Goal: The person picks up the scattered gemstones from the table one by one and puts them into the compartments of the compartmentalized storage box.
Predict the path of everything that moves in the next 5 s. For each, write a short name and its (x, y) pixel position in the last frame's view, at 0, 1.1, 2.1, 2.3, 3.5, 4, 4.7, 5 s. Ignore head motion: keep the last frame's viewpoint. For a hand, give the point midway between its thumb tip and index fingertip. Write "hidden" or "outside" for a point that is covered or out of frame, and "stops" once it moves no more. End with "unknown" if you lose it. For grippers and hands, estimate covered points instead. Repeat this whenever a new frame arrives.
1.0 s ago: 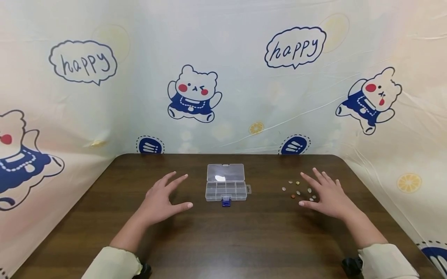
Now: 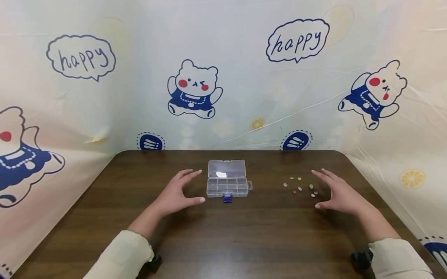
pale whitish oval gemstone: (311, 186) (311, 186) (311, 186) (311, 186) (311, 186) (311, 185) (304, 181) (297, 181)
left hand: (196, 185) (202, 180) (205, 183) stops
right hand: (307, 190) (311, 189) (306, 187) (306, 187) (304, 189) (304, 187) (297, 181) (290, 180)

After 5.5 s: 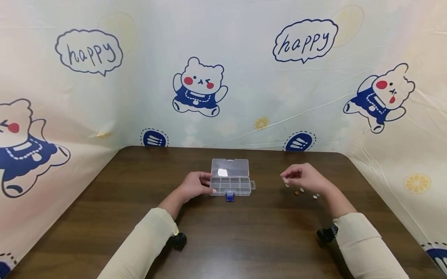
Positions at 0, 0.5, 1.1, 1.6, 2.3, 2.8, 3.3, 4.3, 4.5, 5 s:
pale whitish oval gemstone: (285, 179) (269, 175) (260, 171) (253, 169) (249, 169) (247, 172) (247, 175) (245, 184) stops
right hand: (276, 181) (261, 177) (251, 173) (246, 171) (241, 170) (239, 173) (239, 175) (243, 175) (246, 174) (251, 175)

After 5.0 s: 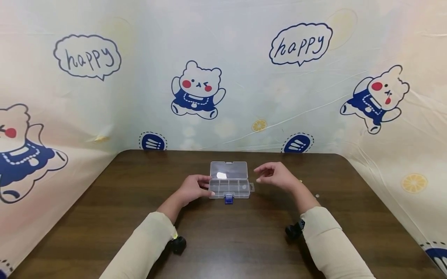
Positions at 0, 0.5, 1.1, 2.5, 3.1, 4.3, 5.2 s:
right hand: (250, 177) (256, 179) (264, 179) (288, 180) (299, 183) (311, 190) (310, 194)

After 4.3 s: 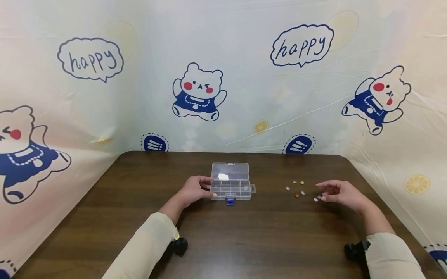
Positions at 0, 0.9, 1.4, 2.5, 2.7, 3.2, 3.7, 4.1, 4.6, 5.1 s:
small grey translucent gemstone: (319, 197) (319, 197) (319, 197) (319, 198) (318, 198) (318, 197) (318, 194) (311, 189) (304, 187) (294, 186)
right hand: (313, 193) (312, 197) (312, 198) (312, 199) (312, 200) (312, 200) (311, 196) (305, 191) (298, 188) (288, 188)

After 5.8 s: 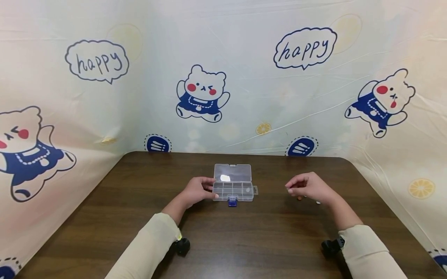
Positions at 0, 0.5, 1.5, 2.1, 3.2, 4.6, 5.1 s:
small grey translucent gemstone: (288, 188) (282, 189) (266, 186) (257, 185) (249, 186) (248, 195) (248, 195)
right hand: (281, 191) (276, 191) (260, 188) (251, 187) (241, 187) (241, 190) (246, 188)

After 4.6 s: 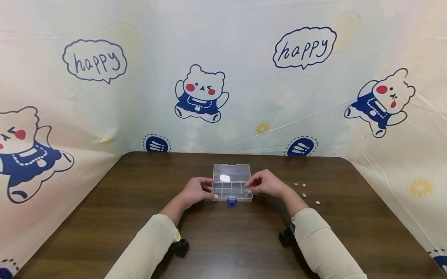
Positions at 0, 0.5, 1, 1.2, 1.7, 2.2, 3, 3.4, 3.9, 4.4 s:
right hand: (241, 190) (245, 188) (252, 188) (255, 187) (260, 188) (267, 189) (280, 189) (286, 189) (294, 190) (305, 192)

